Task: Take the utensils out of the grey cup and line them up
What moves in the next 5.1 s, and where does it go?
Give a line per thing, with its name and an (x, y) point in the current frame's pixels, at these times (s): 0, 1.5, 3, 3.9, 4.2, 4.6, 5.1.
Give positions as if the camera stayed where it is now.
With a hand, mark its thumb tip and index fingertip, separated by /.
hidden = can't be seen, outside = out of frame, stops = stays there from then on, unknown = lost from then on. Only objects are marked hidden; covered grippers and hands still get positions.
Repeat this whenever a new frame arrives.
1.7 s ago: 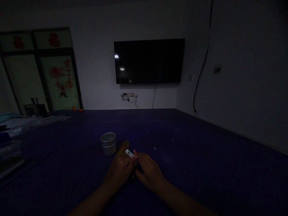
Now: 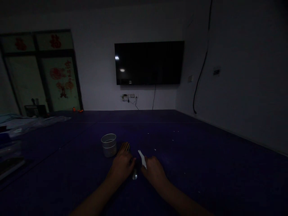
white ceramic soup spoon: (143, 160) (137, 162) stops
left hand: (134, 158)/(133, 162) (135, 163)/(135, 167) stops
right hand: (144, 165)/(144, 162) (139, 164)/(135, 164) stops

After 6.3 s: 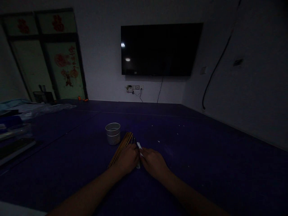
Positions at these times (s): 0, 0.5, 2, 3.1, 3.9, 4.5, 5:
white ceramic soup spoon: (141, 151) (142, 150) (146, 152) stops
shiny metal spoon: (138, 164) (138, 163) (138, 161) (139, 162) (135, 141) (135, 152) (133, 151)
bundle of wooden chopsticks: (121, 149) (121, 149) (121, 149) (121, 148) (121, 148) (125, 141) (127, 145)
left hand: (138, 155)/(139, 157) (139, 154)/(140, 155) (138, 152)/(141, 150) (140, 154)/(139, 146) (137, 152)/(140, 149) (136, 146)/(138, 144) (127, 137)/(124, 126)
right hand: (142, 156)/(138, 154) (142, 156)/(138, 152) (142, 155)/(139, 150) (143, 155)/(138, 149) (143, 155)/(137, 149) stops

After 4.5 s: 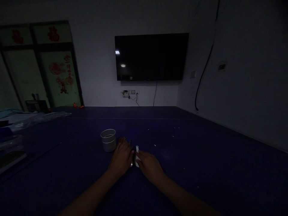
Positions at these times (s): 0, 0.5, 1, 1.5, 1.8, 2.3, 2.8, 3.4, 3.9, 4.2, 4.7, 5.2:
grey cup: (108, 140) (108, 140) (109, 138) (136, 142) (144, 147) (161, 141) (160, 142) stops
bundle of wooden chopsticks: (118, 148) (118, 152) (118, 152) (118, 152) (118, 152) (118, 152) (115, 157) stops
left hand: (132, 152)/(134, 149) (122, 143)/(120, 132) (114, 142)/(116, 133) (131, 153)/(137, 150) (135, 158)/(143, 154) (124, 147)/(124, 140) (119, 147)/(116, 148) (119, 149)/(116, 151) stops
right hand: (138, 160)/(134, 154) (137, 159)/(135, 152) (137, 159)/(135, 152) (139, 155)/(145, 137) (144, 152)/(150, 138) (153, 144)/(164, 138) (152, 144)/(171, 135) (134, 166)/(127, 157) (138, 158)/(136, 158) stops

